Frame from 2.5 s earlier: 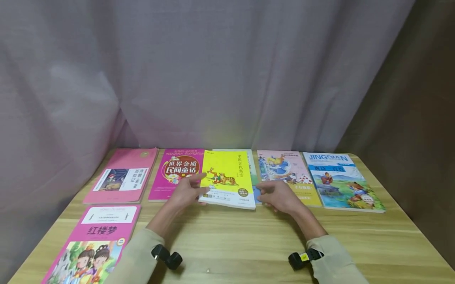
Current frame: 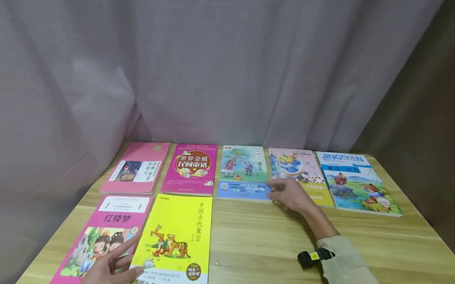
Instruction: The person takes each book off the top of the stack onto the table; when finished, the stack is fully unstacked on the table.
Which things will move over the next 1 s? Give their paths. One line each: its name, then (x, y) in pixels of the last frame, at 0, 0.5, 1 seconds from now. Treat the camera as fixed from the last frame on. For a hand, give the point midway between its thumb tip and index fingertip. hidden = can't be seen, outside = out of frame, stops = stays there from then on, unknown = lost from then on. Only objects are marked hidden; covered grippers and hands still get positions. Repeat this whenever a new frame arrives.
left hand: (152, 248) (150, 247) (143, 221)

